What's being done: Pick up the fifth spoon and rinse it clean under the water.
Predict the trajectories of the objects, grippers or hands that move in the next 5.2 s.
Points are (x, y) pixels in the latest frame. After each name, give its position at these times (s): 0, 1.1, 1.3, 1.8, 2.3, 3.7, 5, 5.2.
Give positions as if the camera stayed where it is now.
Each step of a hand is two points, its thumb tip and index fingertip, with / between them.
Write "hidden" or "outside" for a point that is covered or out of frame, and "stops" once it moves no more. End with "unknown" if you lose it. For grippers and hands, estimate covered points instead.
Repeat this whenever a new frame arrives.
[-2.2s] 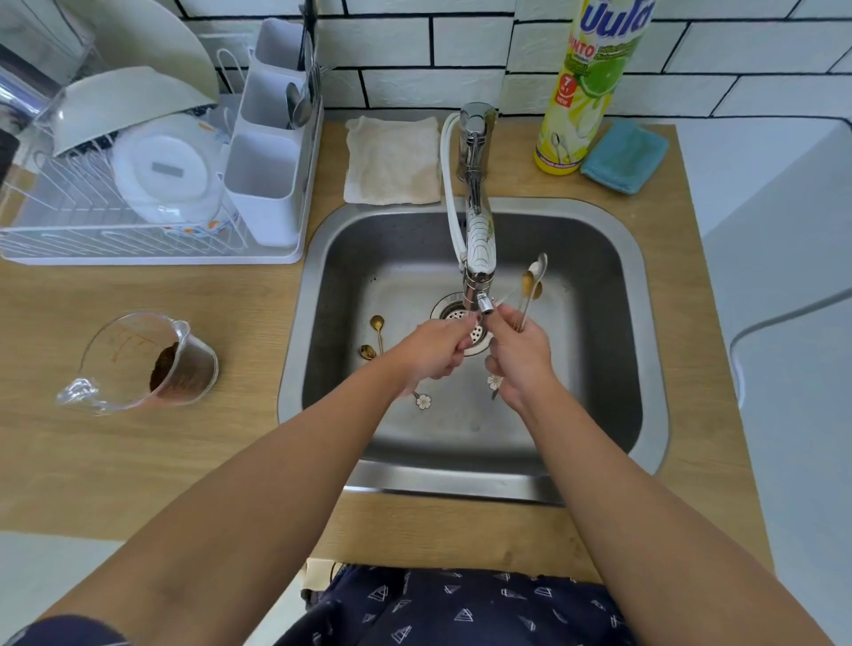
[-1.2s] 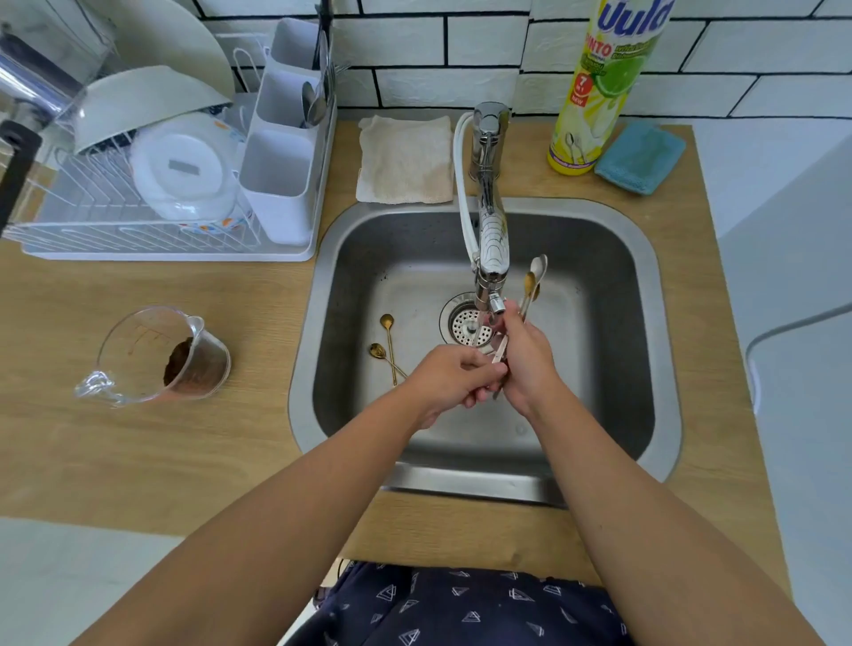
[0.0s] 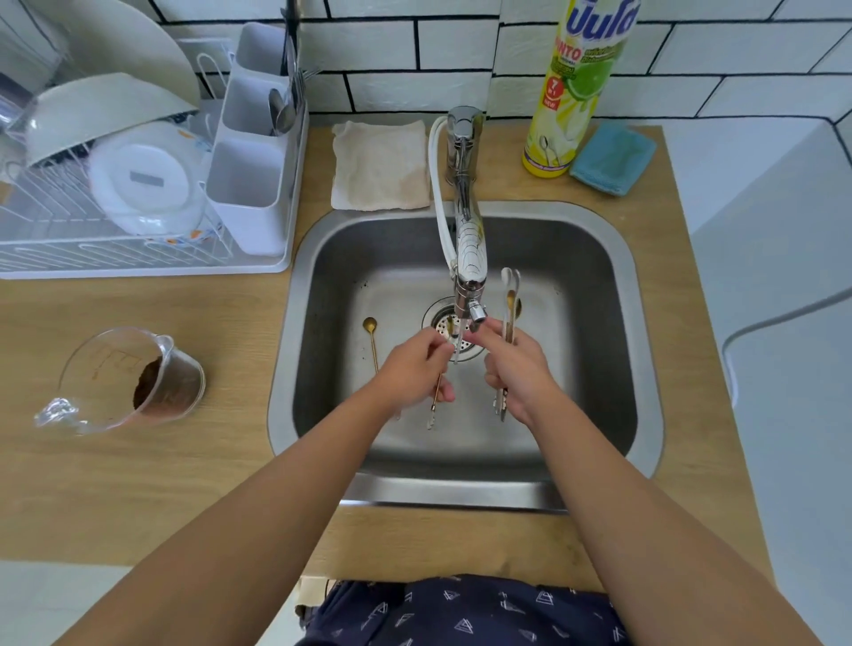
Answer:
bunch of small spoons: (509, 333) (493, 341) (487, 341) (484, 343) (483, 330) (491, 338) (484, 338) (526, 323)
small gold spoon: (441, 373) (444, 371) (443, 367) (446, 362) (442, 368) (439, 362) (438, 364) (470, 334)
left hand: (450, 345)/(445, 356) (446, 360)/(457, 375) (445, 358)/(458, 368) (445, 360)/(459, 371) (440, 380)/(448, 390) (429, 369)/(435, 380) (435, 357)/(441, 381) (443, 346)/(453, 345)
right hand: (471, 327)/(469, 327) (458, 332)/(460, 330) (459, 326)/(452, 334) (438, 337)/(452, 330) (447, 330)/(452, 334) (468, 317)/(456, 325) (449, 330)/(451, 334) (497, 307)/(488, 322)

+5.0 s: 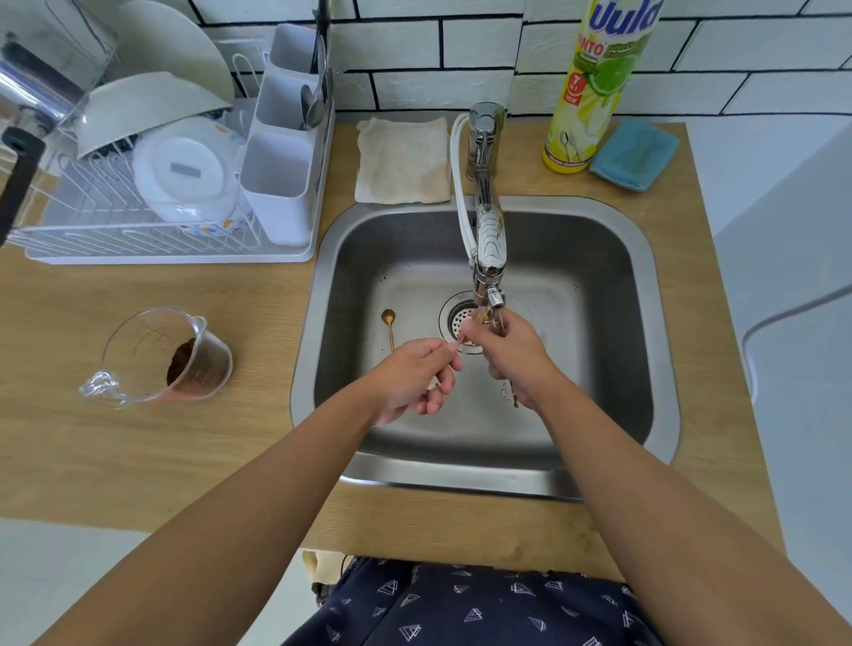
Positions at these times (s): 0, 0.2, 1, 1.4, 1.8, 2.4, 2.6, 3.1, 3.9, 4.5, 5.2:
bunch of small spoons: (501, 329) (542, 315) (566, 309) (554, 311) (562, 309) (553, 305) (542, 307) (507, 328) (500, 329) (509, 325) (517, 320)
small gold spoon: (455, 352) (487, 323) (517, 308) (514, 309) (509, 310) (506, 305) (502, 306) (456, 347) (451, 354) stops
left hand: (453, 346)/(458, 369) (460, 336)/(470, 335) (477, 324)/(489, 321) (479, 325)/(482, 341) (483, 332)/(494, 337) (466, 323)/(475, 331) (477, 317)/(487, 338) (455, 354)/(451, 365) (443, 362)/(442, 379) (444, 362)/(443, 389) (434, 357)/(446, 382)
right hand: (466, 320)/(468, 325) (514, 299)/(505, 314) (528, 295)/(530, 304) (516, 294)/(514, 308) (519, 292)/(517, 305) (513, 286)/(517, 301) (505, 289)/(508, 302) (462, 324)/(463, 333) (478, 309)/(463, 316) (484, 308)/(478, 323) (482, 308)/(489, 322)

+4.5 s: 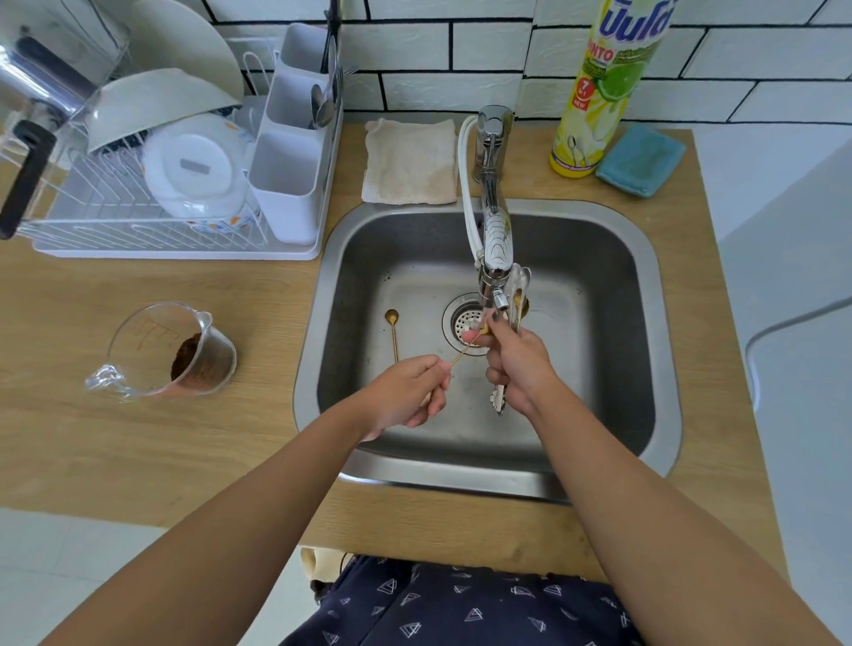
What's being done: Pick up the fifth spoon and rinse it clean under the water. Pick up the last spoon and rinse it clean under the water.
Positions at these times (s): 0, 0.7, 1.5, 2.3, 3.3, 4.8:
bunch of small spoons: (513, 328) (520, 323) (549, 318) (510, 344) stops
small gold spoon: (395, 352) (395, 352) (393, 341) (465, 354) (460, 357) (455, 354)
left hand: (448, 363)/(446, 390) (437, 358)/(449, 383) (396, 359)/(385, 351) (460, 352)/(469, 371) (451, 355)/(461, 373) (456, 354)/(465, 364)
right hand: (488, 310)/(482, 325) (486, 310)/(493, 324) (541, 299)/(531, 319) (460, 340)/(473, 325) (458, 334)/(471, 325) (479, 319)/(472, 327)

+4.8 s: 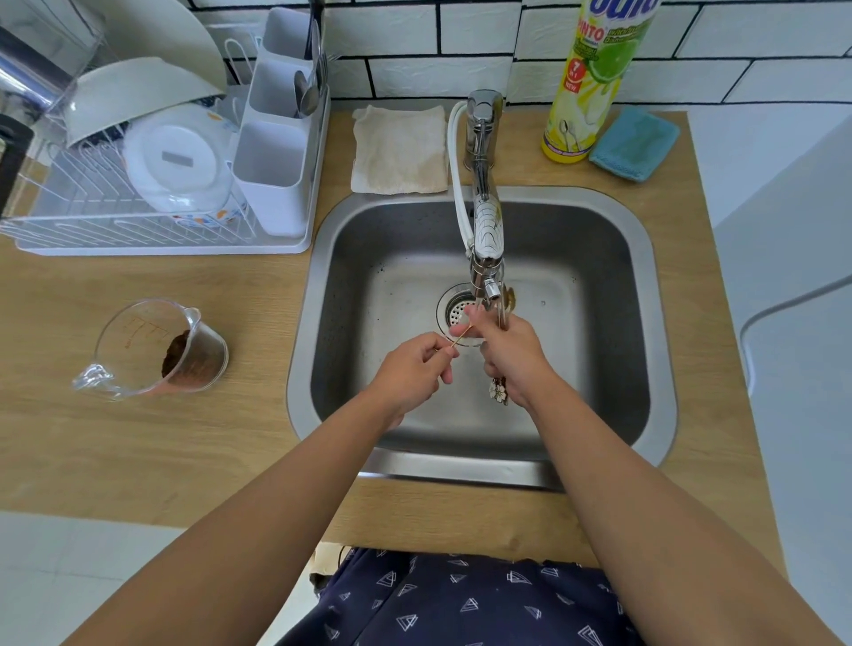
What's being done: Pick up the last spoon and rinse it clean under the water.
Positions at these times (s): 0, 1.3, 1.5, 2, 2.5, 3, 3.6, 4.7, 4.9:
bunch of small spoons: (502, 330) (495, 333) (494, 330) (540, 317) (530, 314) (523, 318) (522, 311) (572, 297) (521, 301)
small gold spoon: (449, 345) (447, 346) (444, 343) (499, 318) (496, 313) (479, 331) (476, 336) (519, 319) (499, 316)
left hand: (451, 345)/(459, 355) (441, 351)/(448, 359) (439, 353)/(445, 360) (480, 323)/(483, 331) (477, 314)/(481, 341) (443, 339)/(464, 345) (460, 352)/(458, 354) (488, 333)/(485, 334) (480, 347)/(472, 346)
right hand: (473, 309)/(466, 318) (466, 327)/(457, 317) (446, 328)/(453, 315) (509, 302)/(496, 313) (486, 308)/(483, 306) (475, 310)/(473, 316) (485, 301)/(485, 301) (545, 274)/(541, 280) (505, 278)/(487, 292)

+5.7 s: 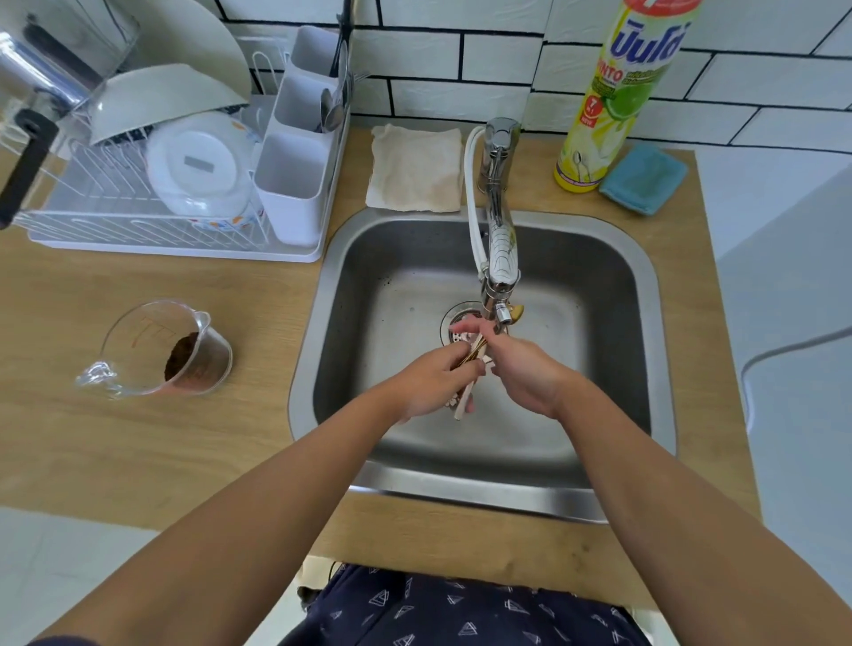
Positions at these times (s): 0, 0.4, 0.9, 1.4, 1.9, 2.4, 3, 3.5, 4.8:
bunch of small spoons: (477, 352) (465, 357) (455, 356) (456, 358) (461, 363) (456, 375) (456, 369) (500, 322) (440, 350)
left hand: (482, 362)/(487, 366) (467, 369)/(462, 392) (465, 361)/(462, 383) (460, 364)/(469, 388) (465, 364)/(477, 379) (461, 374)/(476, 394) (457, 369)/(472, 383) (499, 328)/(503, 351) (429, 359)/(426, 365)
right hand: (476, 322)/(449, 333) (475, 331)/(481, 329) (484, 333)/(483, 329) (479, 331)/(473, 329) (472, 333)/(472, 328) (473, 322)/(468, 327) (484, 315)/(468, 320) (522, 285)/(515, 290) (487, 307)/(473, 315)

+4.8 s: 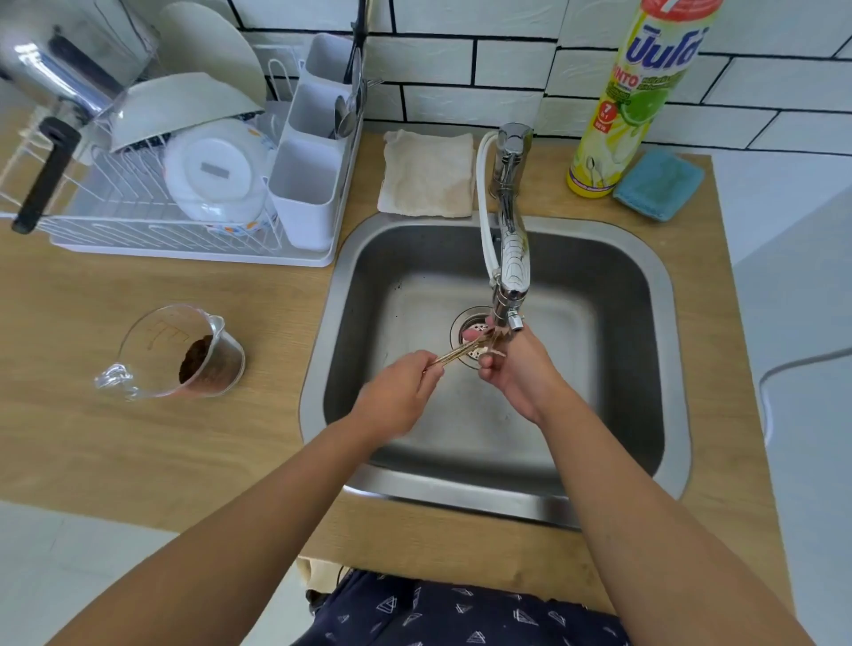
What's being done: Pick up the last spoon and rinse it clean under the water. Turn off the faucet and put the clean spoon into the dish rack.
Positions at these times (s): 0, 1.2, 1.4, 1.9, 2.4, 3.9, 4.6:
bunch of small spoons: (450, 356) (434, 358) (391, 358) (405, 373) (416, 324) (387, 337) (393, 329)
left hand: (439, 365)/(436, 371) (444, 360)/(441, 382) (407, 359)/(407, 379) (398, 387)/(393, 385) (421, 348)/(405, 355) (396, 340)/(400, 364) (406, 331)/(408, 356)
right hand: (497, 313)/(483, 321) (472, 342)/(473, 342) (485, 356)/(510, 359) (511, 394)/(532, 362) (526, 357)/(527, 348) (542, 190)/(534, 175) (538, 192)/(513, 163)

